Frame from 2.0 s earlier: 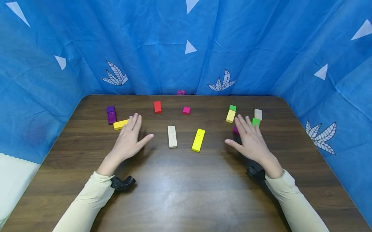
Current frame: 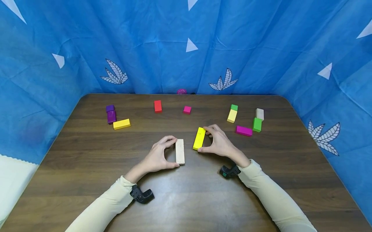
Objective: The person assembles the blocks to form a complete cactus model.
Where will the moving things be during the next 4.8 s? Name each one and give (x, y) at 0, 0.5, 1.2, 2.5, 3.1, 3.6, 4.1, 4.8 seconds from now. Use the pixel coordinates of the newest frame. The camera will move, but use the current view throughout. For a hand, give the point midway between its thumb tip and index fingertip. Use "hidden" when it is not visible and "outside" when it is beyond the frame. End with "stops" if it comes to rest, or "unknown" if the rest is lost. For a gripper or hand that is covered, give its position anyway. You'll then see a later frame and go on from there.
long natural wood block: (180, 151) (189, 170) stops
long bright yellow block: (199, 139) (193, 137) (189, 142) (189, 144) stops
small pink cube: (187, 110) (187, 110) (187, 110) (187, 110) (187, 110) (187, 110) (187, 110) (189, 117)
left hand: (177, 153) (186, 171) (187, 172) (187, 172) (189, 158) stops
right hand: (200, 139) (194, 138) (190, 140) (190, 143) (192, 137) (195, 110) (187, 109) (191, 116)

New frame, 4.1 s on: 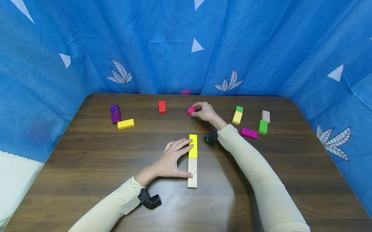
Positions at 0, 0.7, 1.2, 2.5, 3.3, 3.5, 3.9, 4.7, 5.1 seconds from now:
small pink cube: (191, 111) (194, 118) (194, 128) (192, 131) stops
right hand: (192, 110) (195, 117) (195, 128) (194, 131) (193, 131) (194, 130) (213, 130) (258, 133) (257, 134)

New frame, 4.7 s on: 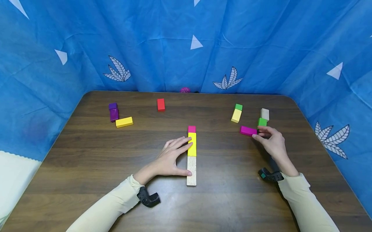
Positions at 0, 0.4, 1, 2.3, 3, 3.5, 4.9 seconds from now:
magenta rectangular block: (249, 131) (249, 131) (249, 131) (220, 137) (207, 141) stops
right hand: (257, 131) (256, 132) (257, 133) (227, 139) (213, 142) (212, 143) (227, 133)

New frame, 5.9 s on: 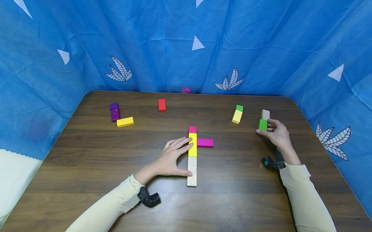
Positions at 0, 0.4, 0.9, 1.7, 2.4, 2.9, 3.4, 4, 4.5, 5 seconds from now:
green rectangular block: (263, 125) (262, 126) (261, 126) (261, 126) (248, 121) (221, 126) (214, 131) (212, 131) stops
right hand: (265, 125) (266, 126) (266, 127) (266, 127) (252, 122) (224, 127) (217, 132) (215, 133) stops

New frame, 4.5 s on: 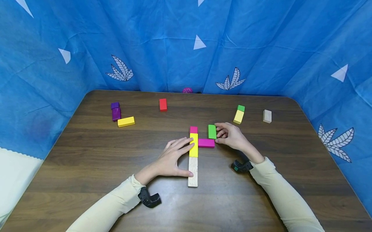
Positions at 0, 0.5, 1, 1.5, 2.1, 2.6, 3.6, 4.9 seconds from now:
short natural wood block: (267, 116) (267, 116) (267, 116) (267, 116) (267, 116) (267, 115) (268, 115) (218, 117)
right hand: (215, 133) (215, 133) (214, 133) (225, 127) (274, 112) (271, 115) (272, 115) (220, 117)

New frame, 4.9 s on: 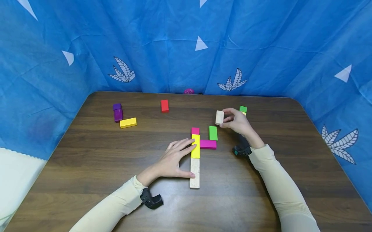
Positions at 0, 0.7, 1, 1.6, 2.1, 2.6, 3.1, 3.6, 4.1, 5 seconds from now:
short natural wood block: (220, 117) (217, 120) (217, 120) (215, 120) stops
right hand: (222, 118) (220, 121) (220, 121) (219, 121) (218, 121) (218, 120) (217, 120) (218, 120) (215, 125) unknown

